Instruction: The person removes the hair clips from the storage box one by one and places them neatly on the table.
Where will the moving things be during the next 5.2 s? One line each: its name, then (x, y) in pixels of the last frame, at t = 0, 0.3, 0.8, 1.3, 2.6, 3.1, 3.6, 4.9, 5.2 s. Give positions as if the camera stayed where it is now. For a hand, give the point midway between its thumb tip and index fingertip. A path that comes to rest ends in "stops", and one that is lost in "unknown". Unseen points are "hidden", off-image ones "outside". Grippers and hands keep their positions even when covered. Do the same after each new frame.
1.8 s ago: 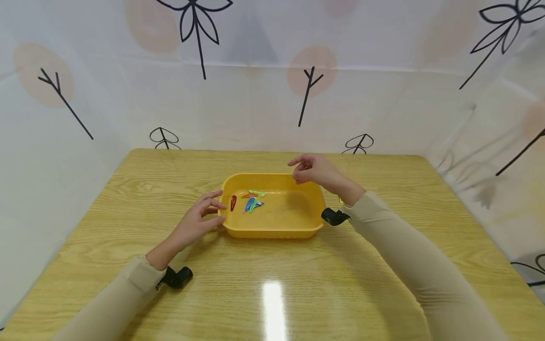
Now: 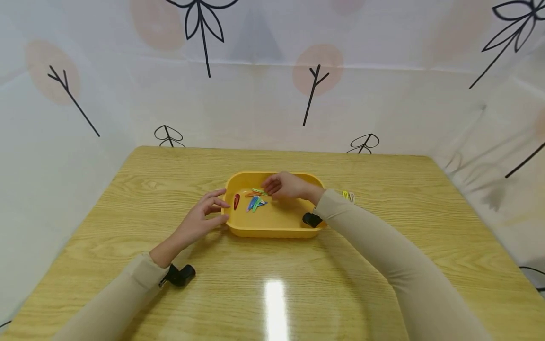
light green hair clip: (257, 190) (257, 190) (257, 193) (258, 193) (263, 204) (259, 200) (258, 195) (287, 177) (299, 177)
right hand: (274, 193) (274, 194) (273, 196) (274, 192) (271, 208) (270, 201) (267, 196) (295, 176) (307, 175)

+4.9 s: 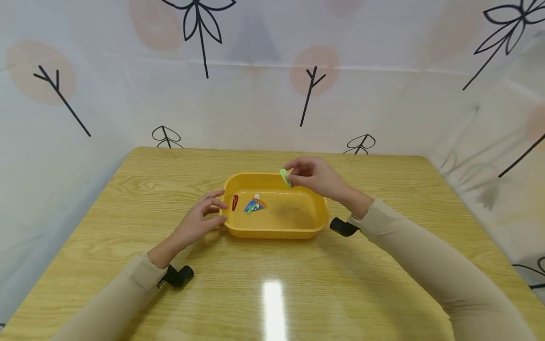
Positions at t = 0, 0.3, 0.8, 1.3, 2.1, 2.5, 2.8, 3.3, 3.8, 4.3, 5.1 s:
light green hair clip: (285, 177) (296, 177) (315, 179) (333, 182) (357, 186) (358, 194) (357, 197) stops
right hand: (293, 175) (304, 175) (324, 178) (341, 180) (366, 183) (368, 192) (367, 194) (366, 196) (364, 195) (370, 185) (359, 176)

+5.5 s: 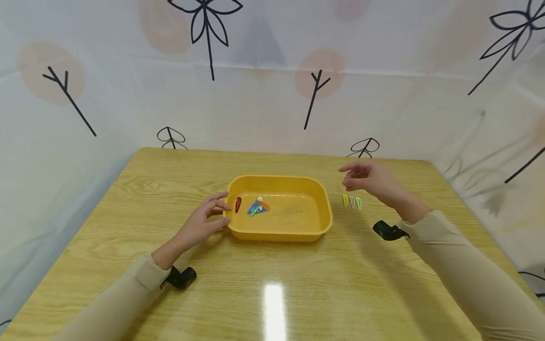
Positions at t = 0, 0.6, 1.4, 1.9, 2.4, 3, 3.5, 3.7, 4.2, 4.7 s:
right hand: (349, 177) (328, 178) (303, 180) (288, 185) (276, 196) (268, 205) (271, 209) (273, 210) stops

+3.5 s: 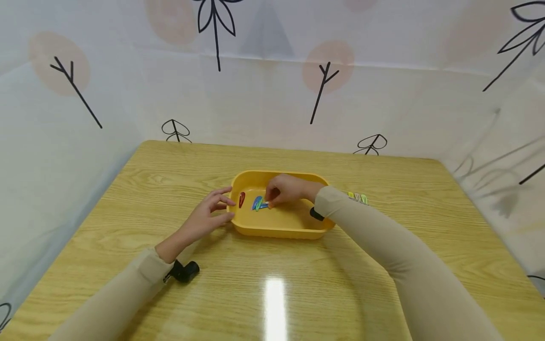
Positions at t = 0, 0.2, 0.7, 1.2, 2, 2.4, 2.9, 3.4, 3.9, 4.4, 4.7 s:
orange hair clip: (272, 203) (273, 203) (276, 205) (275, 201) (276, 179) (288, 174) (312, 176) (332, 177) (351, 182) (364, 189) (371, 192)
right hand: (276, 205) (277, 206) (280, 205) (280, 204) (284, 183) (295, 177) (318, 178) (338, 179) (357, 183) (372, 191) (378, 193)

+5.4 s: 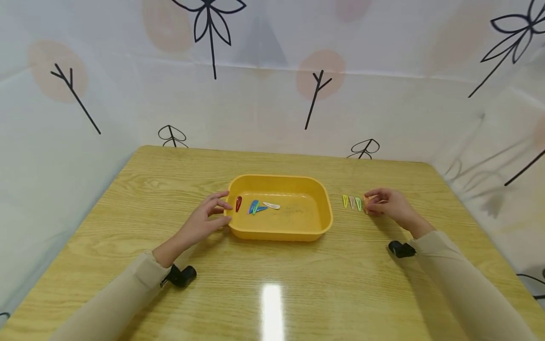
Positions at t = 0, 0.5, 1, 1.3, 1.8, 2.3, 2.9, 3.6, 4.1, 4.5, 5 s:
right hand: (376, 201) (374, 203) (374, 202) (378, 197) (376, 188) (365, 181) (344, 178) (323, 173) (303, 180) (289, 188) (283, 198)

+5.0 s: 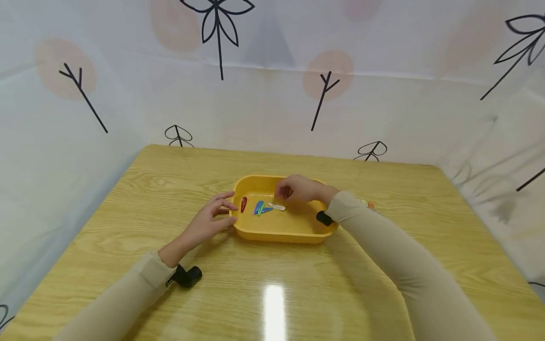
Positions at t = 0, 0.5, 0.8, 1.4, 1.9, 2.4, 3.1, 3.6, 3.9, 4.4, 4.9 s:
white hair clip: (278, 207) (274, 208) (275, 208) (275, 209) hidden hidden (284, 185) (306, 184) (318, 184) (333, 185) (350, 188)
right hand: (288, 200) (282, 207) (284, 206) (283, 208) (280, 206) (283, 197) (292, 188) (314, 184) (327, 184) (342, 186) (358, 188)

